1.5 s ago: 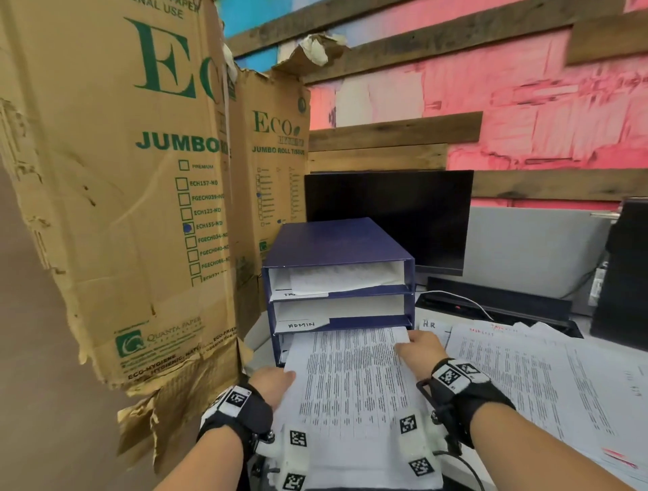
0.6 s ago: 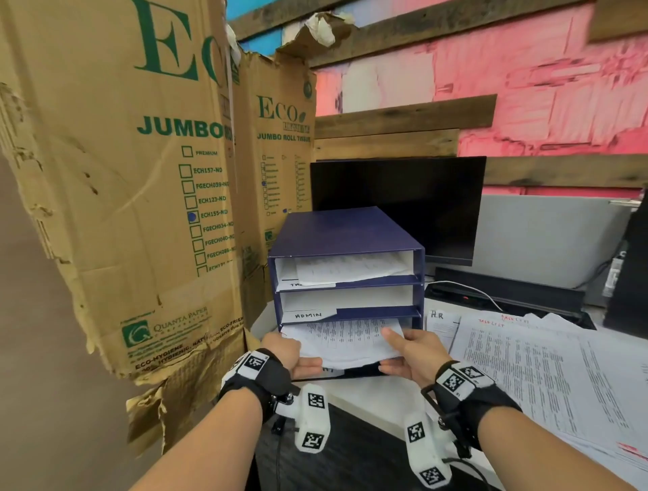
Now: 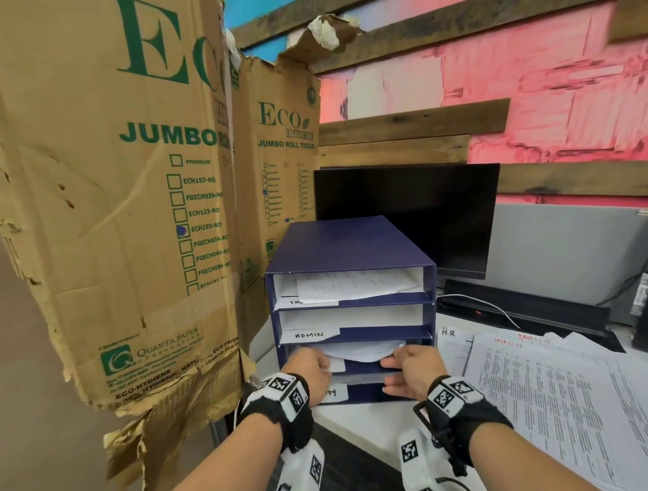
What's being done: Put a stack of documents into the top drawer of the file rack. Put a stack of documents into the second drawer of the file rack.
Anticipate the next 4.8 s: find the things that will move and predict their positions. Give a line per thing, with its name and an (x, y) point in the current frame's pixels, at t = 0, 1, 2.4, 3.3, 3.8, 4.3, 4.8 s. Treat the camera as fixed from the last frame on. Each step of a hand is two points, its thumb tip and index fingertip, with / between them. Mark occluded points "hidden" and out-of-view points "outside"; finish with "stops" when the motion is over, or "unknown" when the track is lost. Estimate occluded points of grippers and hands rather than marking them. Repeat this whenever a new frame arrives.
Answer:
stack of printed white documents: (356, 351) (318, 348) stops
printed sheet with red TASKLIST heading: (539, 400) (539, 400) (609, 417) (619, 416) (604, 395) (595, 369) (549, 356)
stack of documents marked TASK LIST: hidden hidden hidden (612, 356) (628, 362) outside (628, 362)
left hand: (326, 368)/(332, 368) (409, 387)/(408, 385) (532, 400)/(517, 393) (525, 393)/(509, 367) (516, 380)/(508, 365) (495, 354)/(492, 342) (442, 340)/(433, 326)
right hand: (397, 349)/(390, 353) (529, 401)/(520, 380) outside outside outside outside (640, 388)/(643, 372)

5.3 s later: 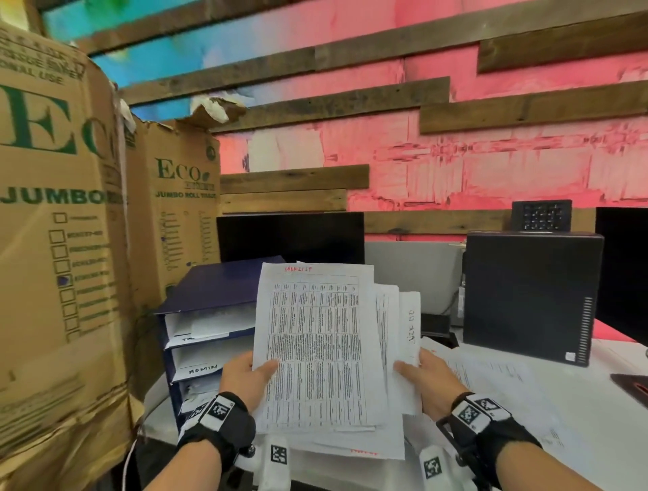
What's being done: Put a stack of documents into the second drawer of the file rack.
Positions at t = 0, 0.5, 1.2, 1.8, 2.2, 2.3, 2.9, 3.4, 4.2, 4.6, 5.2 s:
printed sheet with red TASKLIST heading: (316, 348) (303, 365) (291, 373) (274, 362) (240, 386) (241, 400) (235, 347) (256, 328) (259, 318) (255, 314) (243, 313)
stack of documents marked TASK LIST: (385, 359) (375, 365) (367, 374) (367, 355) (353, 357) (359, 352) (388, 334) (392, 330) (383, 338) (379, 337) (376, 327)
printed sheet with red ADMIN marking: (359, 443) (347, 466) hidden hidden hidden hidden hidden hidden hidden hidden hidden
left hand: (275, 361)/(275, 354) (266, 376)/(271, 368) (249, 382)/(254, 375) (203, 375)/(204, 368) (174, 386)/(176, 388) (174, 395)/(180, 397) (171, 345)/(180, 352) (195, 323)/(206, 338) (239, 320)/(228, 321) (282, 317)/(257, 312) (286, 312)/(259, 316)
right hand: (392, 368)/(389, 354) (378, 393)/(376, 380) (362, 388)/(364, 372) (383, 364)/(385, 346) (380, 366)/(382, 349) (386, 364)/(389, 347) (415, 349)/(424, 339) (422, 348)/(427, 335) (411, 351)/(415, 338) (405, 347)/(410, 333) (405, 340)/(409, 323)

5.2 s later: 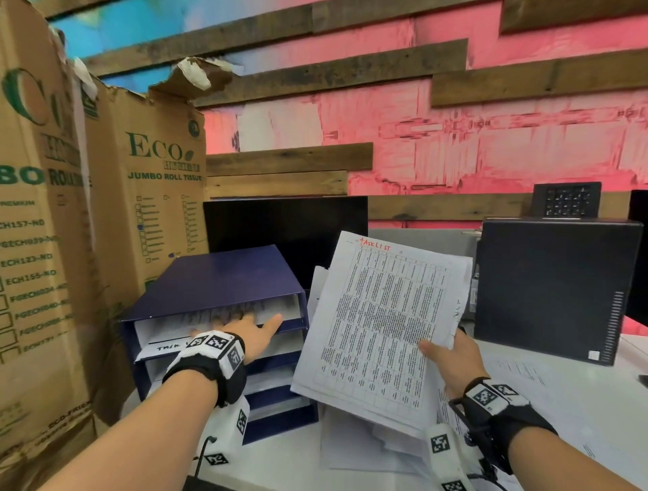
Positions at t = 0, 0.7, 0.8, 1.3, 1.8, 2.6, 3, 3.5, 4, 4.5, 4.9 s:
printed sheet with red TASKLIST heading: (228, 320) (185, 343) stops
stack of documents marked TASK LIST: (385, 329) (402, 351) (407, 358) (354, 362) (338, 384) (339, 399) (335, 393) (330, 394) (336, 385) (302, 388) (257, 403)
printed sheet with red ADMIN marking: hidden hidden hidden (442, 427) (430, 437) (450, 432) (445, 450) (438, 433) (456, 391) (417, 388) (377, 403)
left hand: (280, 314)/(249, 317) (341, 346)/(343, 332) (341, 349)/(343, 338) (289, 349)/(292, 339) (272, 353)/(271, 348) (267, 334)/(270, 319) (254, 335)/(260, 348) (249, 338)/(258, 341) (259, 340)/(264, 342) (239, 336)/(249, 331) (188, 341)/(202, 339)
right hand: (419, 346)/(422, 325) (449, 363)/(450, 338) (453, 370)/(455, 343) (445, 363)/(449, 346) (407, 367)/(415, 349) (409, 365)/(422, 349) (430, 348)/(431, 359) (438, 344)/(431, 349) (474, 337)/(463, 347) (432, 331)/(424, 318) (385, 347)/(369, 329)

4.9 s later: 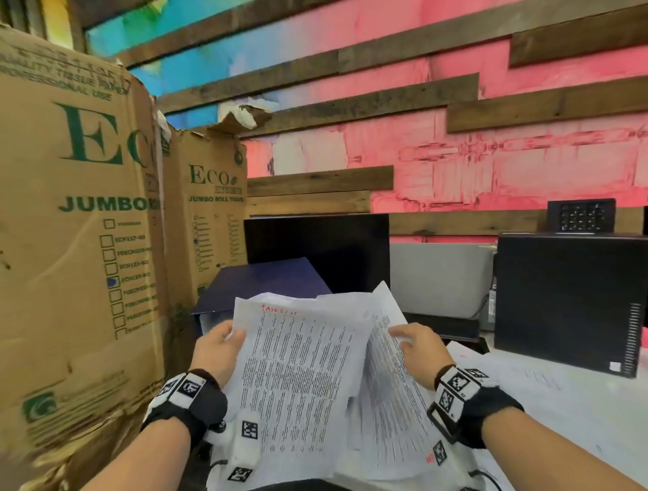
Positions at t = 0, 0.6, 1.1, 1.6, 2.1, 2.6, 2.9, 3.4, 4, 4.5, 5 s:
stack of documents marked TASK LIST: (296, 383) (252, 382) (271, 373) (269, 367) (303, 374) (319, 359) (321, 389) (385, 410) (418, 429) (373, 418) (317, 400)
printed sheet with red ADMIN marking: (395, 390) (362, 394) (370, 407) (379, 395) (410, 404) (415, 431) (411, 387) (371, 301) (440, 345) (411, 364) (375, 394)
left hand: (242, 331)/(253, 329) (191, 339)/(204, 340) (212, 326)/(219, 330) (216, 334)/(224, 335) (239, 325)/(238, 341) (252, 321)/(263, 309) (260, 332)/(273, 323) (319, 335)/(331, 321) (369, 352)/(387, 345) (336, 341)/(347, 336) (299, 310)/(295, 317)
right hand: (402, 342)/(389, 328) (340, 332)/(344, 334) (353, 340)/(352, 353) (388, 324)/(384, 329) (388, 339)/(387, 341) (402, 364)/(390, 370) (394, 324)/(392, 335) (404, 349)/(399, 347) (425, 350)/(428, 304) (393, 344)/(398, 332) (354, 336)/(354, 340)

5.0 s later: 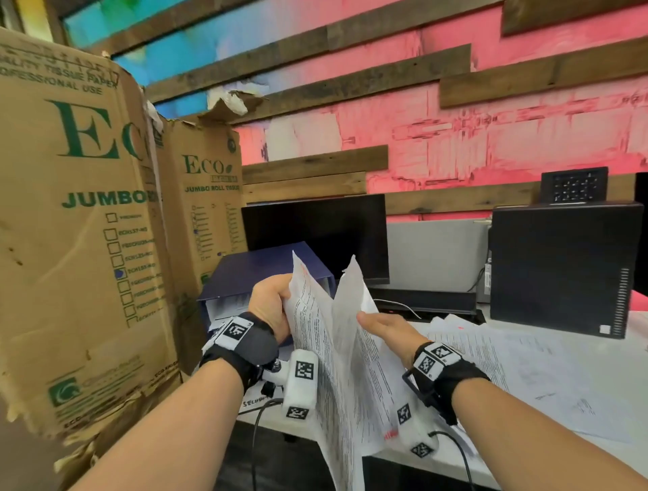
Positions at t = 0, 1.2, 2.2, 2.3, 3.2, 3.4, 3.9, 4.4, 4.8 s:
stack of documents marked TASK LIST: (322, 370) (319, 370) (342, 360) (346, 364) (339, 337) (333, 346) (271, 377) (277, 346) (281, 325)
printed sheet with red ADMIN marking: (377, 364) (411, 336) (422, 386) (426, 385) (411, 368) (403, 370) (368, 361) (385, 344) (371, 360)
left hand: (301, 289)/(297, 295) (267, 312)/(287, 306) (277, 302)/(282, 308) (279, 305)/(287, 313) (300, 338)/(296, 341) (287, 343)/(288, 346) (206, 383)/(214, 383) (217, 329)/(215, 340) (229, 316)/(228, 311)
right hand: (355, 312)/(355, 316) (387, 286)/(395, 289) (378, 317)/(380, 332) (382, 318)/(382, 330) (379, 309)/(374, 312) (372, 310)/(375, 324) (400, 324)/(387, 320) (425, 318)/(412, 305) (380, 336)/(392, 316)

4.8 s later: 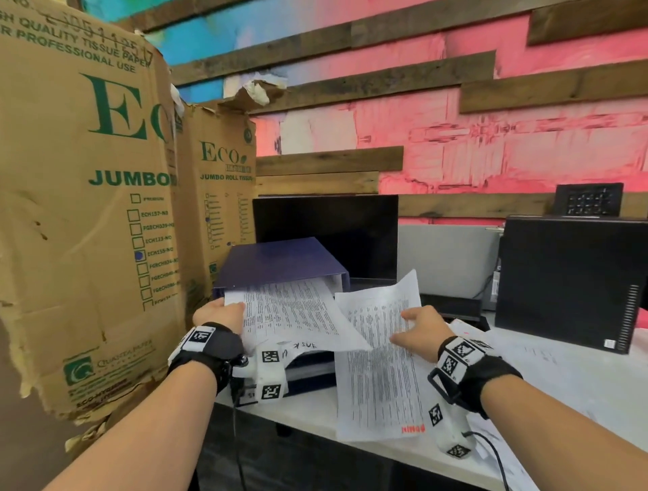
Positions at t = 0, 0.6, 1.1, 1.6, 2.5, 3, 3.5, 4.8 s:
stack of documents marked TASK LIST: (294, 319) (305, 310) (298, 311) (293, 307) (304, 290) (300, 289) (297, 291) (275, 296)
printed sheet with red ADMIN marking: (383, 359) (371, 334) (355, 329) (358, 326) (369, 340) (373, 341) (378, 339) (416, 343)
left hand: (242, 306)/(242, 301) (254, 299)/(253, 304) (285, 292)/(273, 300) (289, 357)/(290, 307) (284, 300)/(287, 294) (265, 304)/(271, 304) (293, 293)/(270, 304) (306, 291)/(302, 301)
right hand: (394, 336)/(405, 316) (344, 347)/(364, 297) (326, 323)/(342, 307) (332, 311)/(345, 313) (370, 315)/(375, 299) (377, 317)/(378, 300) (400, 318)/(388, 299) (453, 321)/(439, 310)

